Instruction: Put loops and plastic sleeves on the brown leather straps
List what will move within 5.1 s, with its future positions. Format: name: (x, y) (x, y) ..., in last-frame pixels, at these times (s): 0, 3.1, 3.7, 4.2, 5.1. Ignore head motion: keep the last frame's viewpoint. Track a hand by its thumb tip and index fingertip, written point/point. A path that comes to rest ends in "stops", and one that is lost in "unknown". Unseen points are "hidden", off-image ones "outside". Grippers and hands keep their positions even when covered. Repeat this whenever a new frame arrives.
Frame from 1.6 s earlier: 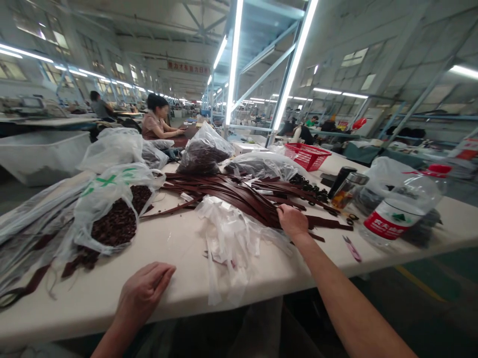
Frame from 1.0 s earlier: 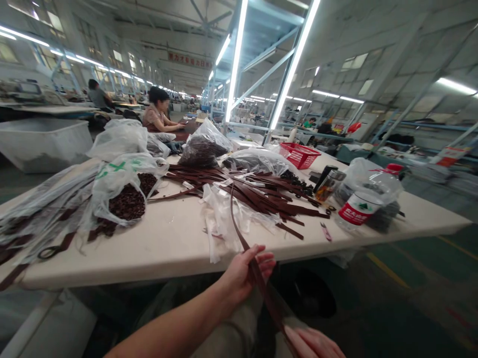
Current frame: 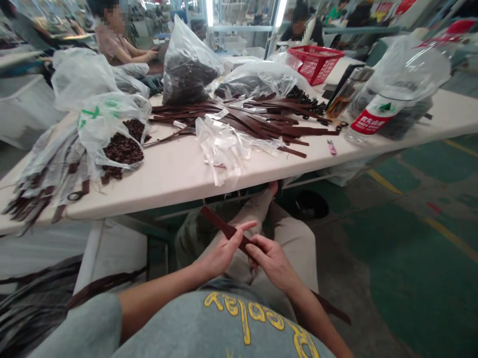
brown leather strap: (270, 263) hidden (278, 268) (276, 266) (277, 289)
small brown leather loop: hidden (218, 222) (234, 240) (231, 240) (230, 255)
left hand: (237, 227)/(250, 225) (217, 229)/(220, 216) (234, 247)/(237, 236) (232, 243)/(235, 239) (230, 258)/(231, 254)

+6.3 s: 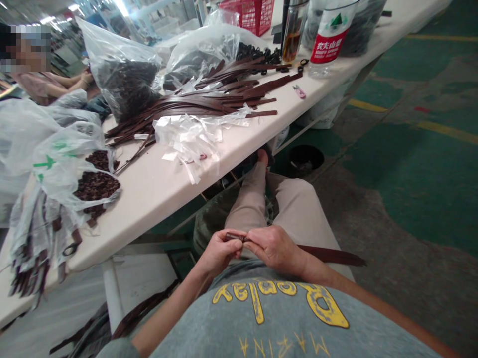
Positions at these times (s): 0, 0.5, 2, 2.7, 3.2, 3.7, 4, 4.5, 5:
brown leather strap: (293, 250) (288, 245) (261, 222) hidden hidden (315, 211) (297, 221) (293, 233) (335, 253)
small brown leather loop: (240, 239) (229, 227) (241, 222) hidden hidden hidden hidden hidden hidden
clear plastic sleeve: hidden hidden hidden hidden (200, 169) (203, 175) (221, 192) (228, 209) (228, 212)
left hand: (243, 244)/(244, 237) (231, 231)/(234, 225) (241, 228)/(238, 218) (245, 228)/(247, 219) (196, 176)/(202, 179) (207, 205)/(209, 210) (211, 201)/(215, 208) (238, 215)/(240, 215) (230, 211)/(233, 213)
right hand: (244, 244)/(250, 250) (253, 242)/(257, 241) (260, 228)/(258, 227) unknown

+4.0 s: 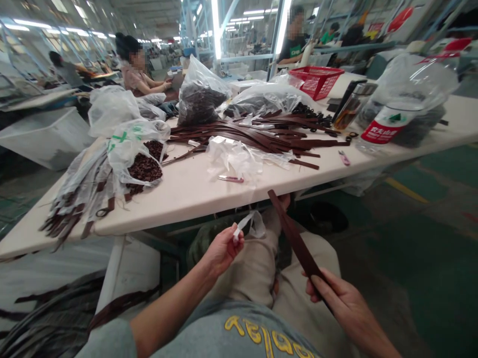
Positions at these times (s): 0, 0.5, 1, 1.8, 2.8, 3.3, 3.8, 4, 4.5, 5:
brown leather strap: (320, 283) (312, 295) (356, 343) (334, 343) (297, 301) (301, 297) (304, 286) (301, 291) (301, 287) (298, 284)
clear plastic sleeve: (249, 220) (249, 238) (246, 241) (244, 240) (266, 249) (273, 246) (279, 243) (275, 249) (281, 254) (284, 267)
left hand: (237, 224)/(237, 232) (257, 249)/(259, 249) (248, 240)/(250, 244) (250, 241)/(250, 244) (270, 254)/(273, 258) (286, 253)/(287, 259) (290, 261)/(288, 266) (280, 244)/(279, 245) (281, 248)/(282, 252) (280, 248)/(280, 250)
right hand: (310, 276)/(305, 285) (304, 285)/(298, 293) (341, 341)/(333, 343) (326, 344)/(324, 355) (287, 294)/(284, 306) (291, 288)/(287, 301) (294, 281)/(290, 294) (293, 285)/(287, 296) (291, 283)/(290, 297) (289, 283)/(288, 294)

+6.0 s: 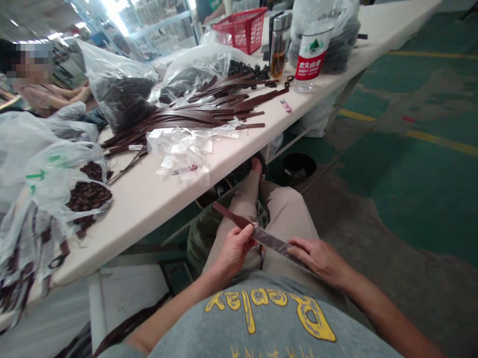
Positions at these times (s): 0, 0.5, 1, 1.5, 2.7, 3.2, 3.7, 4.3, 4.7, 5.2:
brown leather strap: (288, 251) (280, 249) (290, 249) (270, 235) (280, 249) (280, 254) (282, 254) (292, 246) (291, 245) (297, 248)
clear plastic sleeve: (280, 247) (277, 247) (289, 246) (294, 231) (308, 246) (308, 251) (309, 251) (314, 251) (313, 249) (319, 256)
clear plastic sleeve: hidden hidden hidden hidden hidden hidden hidden hidden (177, 164) (199, 194)
left hand: (253, 225)/(255, 226) (253, 226)/(256, 227) (228, 224)/(229, 220) (240, 231)/(236, 217) (247, 246)/(246, 252) (250, 251)/(249, 247) (251, 253)/(253, 248) (193, 167)/(194, 169) (179, 177)/(173, 169) (206, 218)/(206, 210)

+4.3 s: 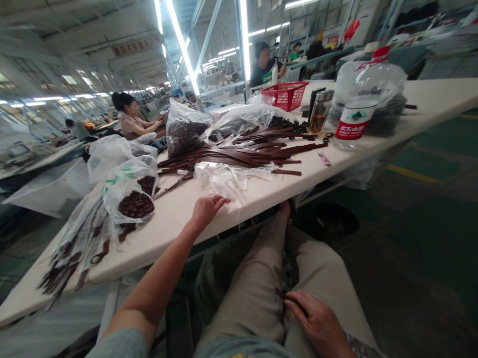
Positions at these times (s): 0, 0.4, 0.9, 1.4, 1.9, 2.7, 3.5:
brown leather strap: (329, 328) (327, 326) (336, 333) (344, 346) (327, 333) (326, 317) (303, 305)
clear plastic sleeve: (363, 348) (361, 345) outside outside outside (372, 355) hidden
clear plastic sleeve: hidden (215, 195) (228, 228) (245, 227) (255, 233) (258, 237) (261, 259)
left hand: (227, 200)/(227, 202) (215, 208)/(210, 198) (231, 256)/(230, 247) (264, 261)/(261, 261) (265, 250)/(263, 255) (274, 260)/(272, 262) (279, 279)/(279, 280)
right hand: (288, 303)/(284, 300) (287, 300)/(284, 298) (288, 300)/(284, 298) (302, 304)/(297, 299) (281, 294)/(279, 291) (284, 280)/(286, 282) (292, 300)/(297, 319)

